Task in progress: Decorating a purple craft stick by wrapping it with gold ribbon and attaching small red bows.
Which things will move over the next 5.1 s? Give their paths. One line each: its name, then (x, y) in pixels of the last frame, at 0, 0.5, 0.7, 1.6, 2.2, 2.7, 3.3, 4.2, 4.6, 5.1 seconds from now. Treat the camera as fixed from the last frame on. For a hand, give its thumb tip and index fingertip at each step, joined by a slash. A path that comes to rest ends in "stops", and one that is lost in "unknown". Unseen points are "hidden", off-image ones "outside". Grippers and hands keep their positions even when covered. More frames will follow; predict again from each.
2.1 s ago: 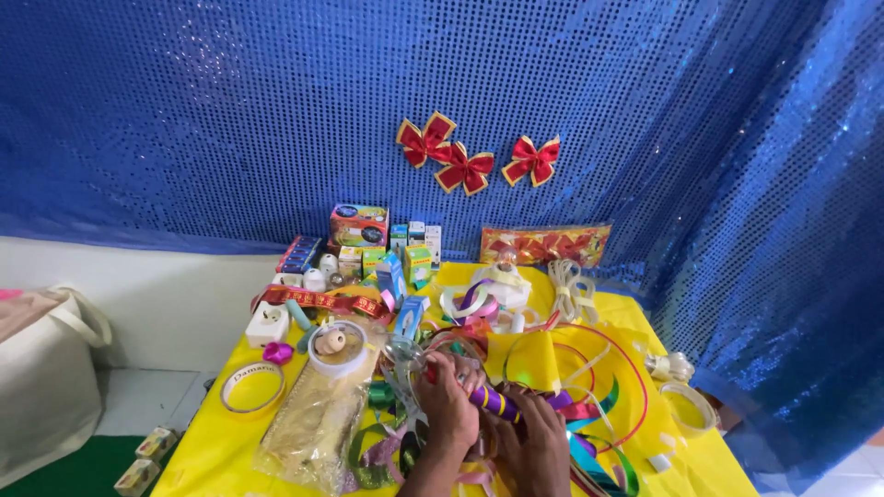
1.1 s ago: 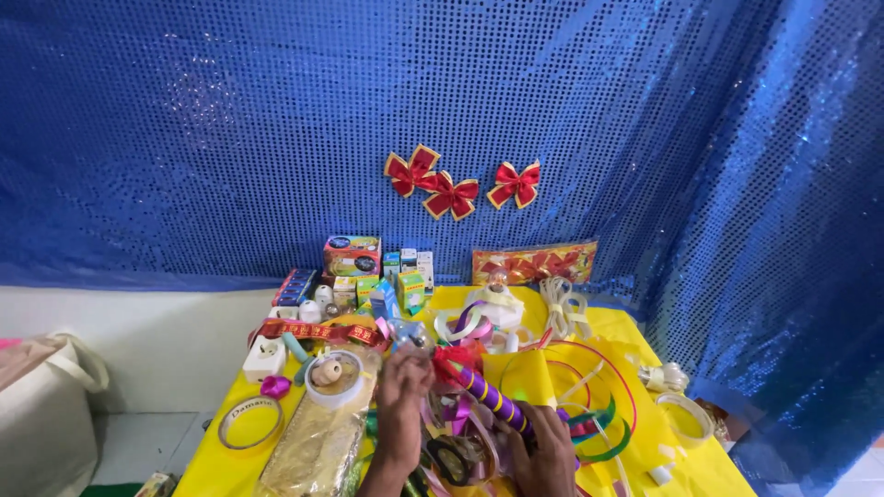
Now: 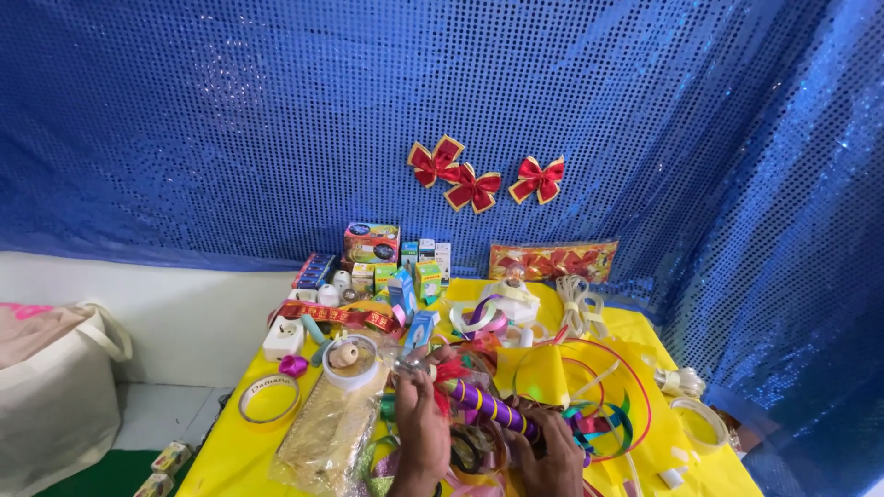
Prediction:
purple stick wrapped in gold ribbon with red tassel: (500, 411) (499, 418) (495, 417) (427, 392) (471, 383) (490, 374) (501, 381) (505, 386) (495, 399) (495, 402)
clear candle-shaped light bulb: (406, 364) (408, 372) (407, 366) (303, 316) (396, 295) (436, 277) (457, 274) (468, 285) (440, 310) (440, 318)
left hand: (426, 370)/(434, 354) (446, 366)/(441, 362) (431, 361)/(430, 353) (349, 319)/(346, 308) (448, 319)/(444, 306) (420, 316)/(435, 288) (471, 318)/(467, 281) (480, 326)/(505, 298) (431, 331)/(437, 312) (465, 360)/(456, 344)
right hand: (507, 431)/(523, 415) (505, 433)/(525, 419) (505, 438)/(522, 410) (525, 435)/(527, 419) (492, 426)/(496, 411) (491, 420)/(515, 410) (488, 419)/(520, 407) (506, 423)/(509, 410) (492, 429)/(510, 424) (488, 436)/(515, 424)

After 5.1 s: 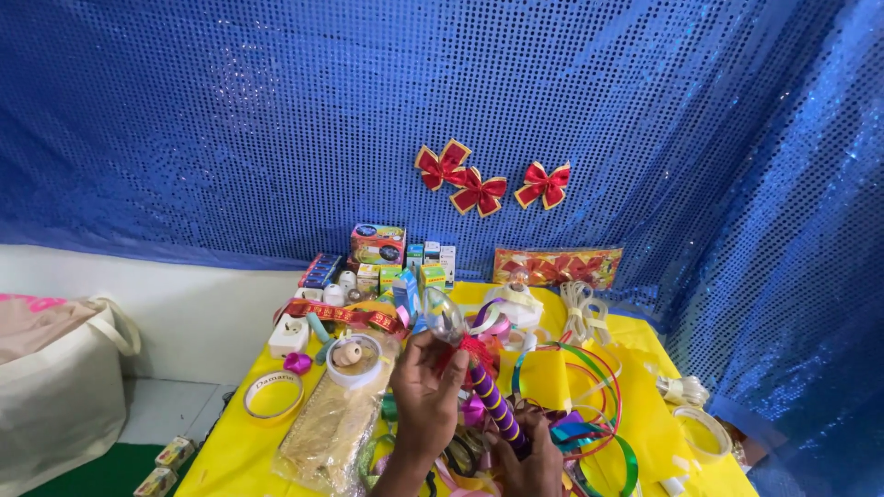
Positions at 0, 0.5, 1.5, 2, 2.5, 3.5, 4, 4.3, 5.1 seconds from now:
purple stick wrapped in gold ribbon with red tassel: (495, 402) (500, 399) (499, 400) (489, 400) (451, 388) (424, 378) (422, 376) (420, 374) (424, 379)
clear candle-shaped light bulb: (442, 316) (455, 306) (452, 304) (432, 316) (399, 331) stops
left hand: (465, 358)/(457, 342) (455, 358)/(458, 348) (459, 348)/(453, 334) (452, 361)/(411, 297) (434, 368)/(369, 315) (431, 372)/(366, 318) (433, 372)/(367, 319) stops
right hand: (487, 436)/(515, 426) (490, 432)/(516, 428) (491, 434)/(516, 426) (490, 433)/(505, 423) (443, 355)/(441, 351) (424, 351)/(425, 349) (416, 354)/(424, 355) (421, 350)/(427, 353) (423, 380)/(417, 359)

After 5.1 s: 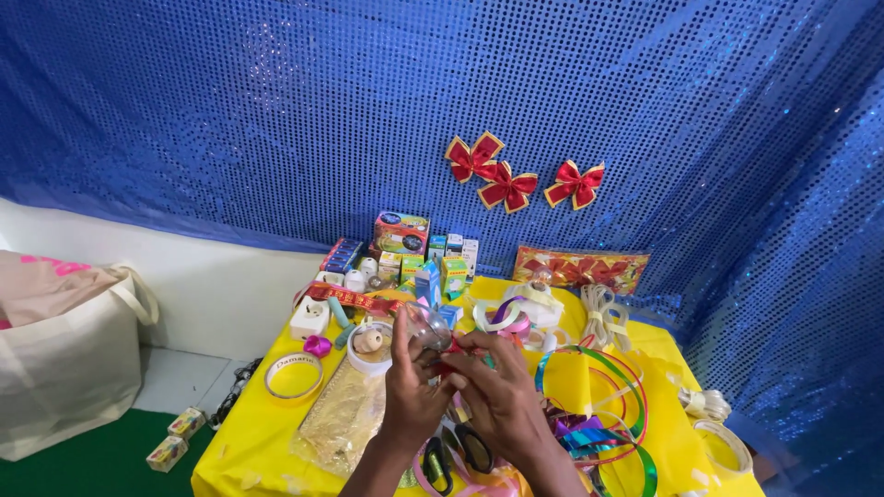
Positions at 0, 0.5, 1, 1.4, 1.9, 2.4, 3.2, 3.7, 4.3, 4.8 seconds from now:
purple stick wrapped in gold ribbon with red tassel: (453, 376) (497, 397) (493, 408) (491, 405) (526, 387) (550, 398) (557, 400) (541, 404) stops
clear candle-shaped light bulb: (428, 329) (420, 325) (409, 333) (414, 325) (501, 288) (549, 282) (568, 281) (514, 290) stops
left hand: (464, 374)/(399, 312) (472, 375)/(389, 303) (452, 342)/(431, 304) (464, 339)/(449, 309) (507, 321)/(526, 295) (531, 319)/(555, 296) (564, 320)/(568, 285) (516, 318)/(515, 282) (522, 321)/(524, 286) (523, 321)/(524, 290)
right hand: (454, 376)/(448, 355) (484, 410)/(491, 382) (468, 413)/(490, 393) (471, 414)/(491, 393) (526, 390)/(511, 395) (559, 387)/(531, 408) (569, 393)/(535, 421) (565, 358)/(555, 352) (536, 340)/(539, 330) (544, 337)/(545, 334)

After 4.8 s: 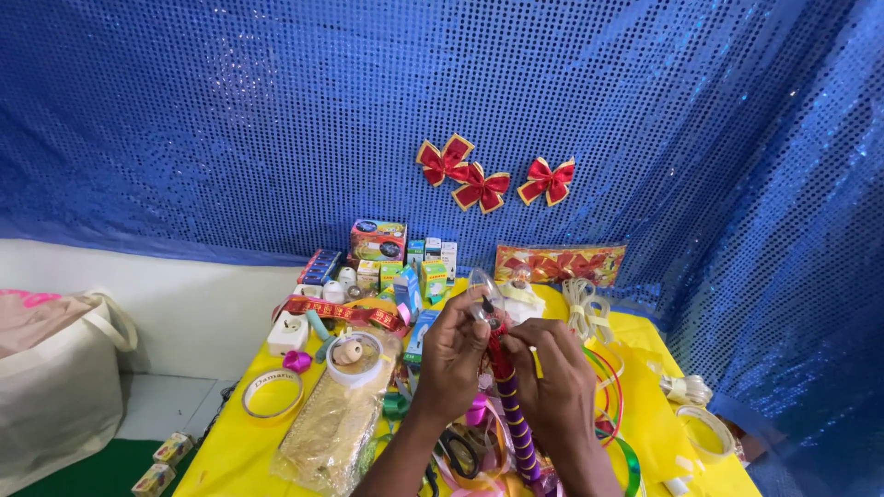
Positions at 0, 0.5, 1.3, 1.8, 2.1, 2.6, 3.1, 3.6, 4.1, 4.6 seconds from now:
purple stick wrapped in gold ribbon with red tassel: (512, 410) (501, 379) (498, 383) (500, 390) (509, 398) (504, 396) (504, 380) (515, 394) (506, 392) (503, 378)
clear candle-shaped light bulb: (485, 297) (489, 301) (476, 307) (464, 298) (475, 301) (486, 311) (495, 307) (509, 303) (499, 305) (490, 301)
left hand: (488, 324)/(491, 292) (492, 327)/(496, 294) (479, 331)/(479, 296) (467, 325)/(465, 295) (480, 326)/(487, 297) (491, 342)/(498, 315) (492, 347)/(492, 334) (509, 352)/(509, 331) (509, 352)/(503, 335) (491, 353)/(494, 334)
right hand: (511, 338)/(512, 335) (505, 356)/(513, 339) (503, 381)/(504, 362) (493, 405)/(512, 366) (491, 394)/(531, 348) (515, 380)/(524, 354) (512, 363)/(515, 362) (526, 354)/(529, 354) (516, 367)/(519, 356) (508, 373)/(512, 353)

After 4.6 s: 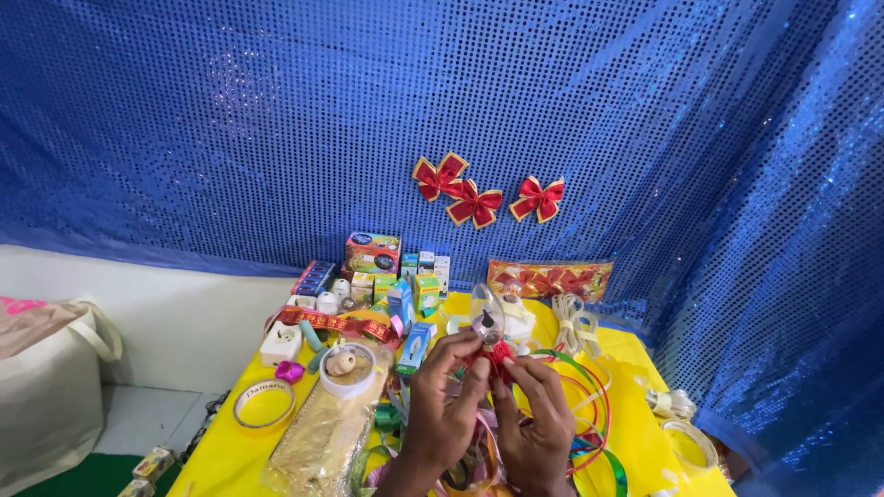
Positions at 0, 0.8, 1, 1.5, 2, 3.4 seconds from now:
purple stick wrapped in gold ribbon with red tassel: (496, 387) (486, 386) (480, 382) (492, 424) (470, 386) (479, 406)
clear candle-shaped light bulb: (485, 312) (452, 316) (452, 319) (453, 323) (454, 322) (425, 307)
left hand: (485, 361)/(488, 344) (467, 360)/(459, 347) (469, 363)/(458, 353) (471, 369)/(459, 353) (476, 375)/(459, 353) (453, 342)/(463, 331)
right hand: (501, 382)/(505, 362) (477, 390)/(492, 351) (471, 387)/(476, 358) (498, 365)/(493, 359) (476, 360)/(480, 360) (471, 419)/(487, 408)

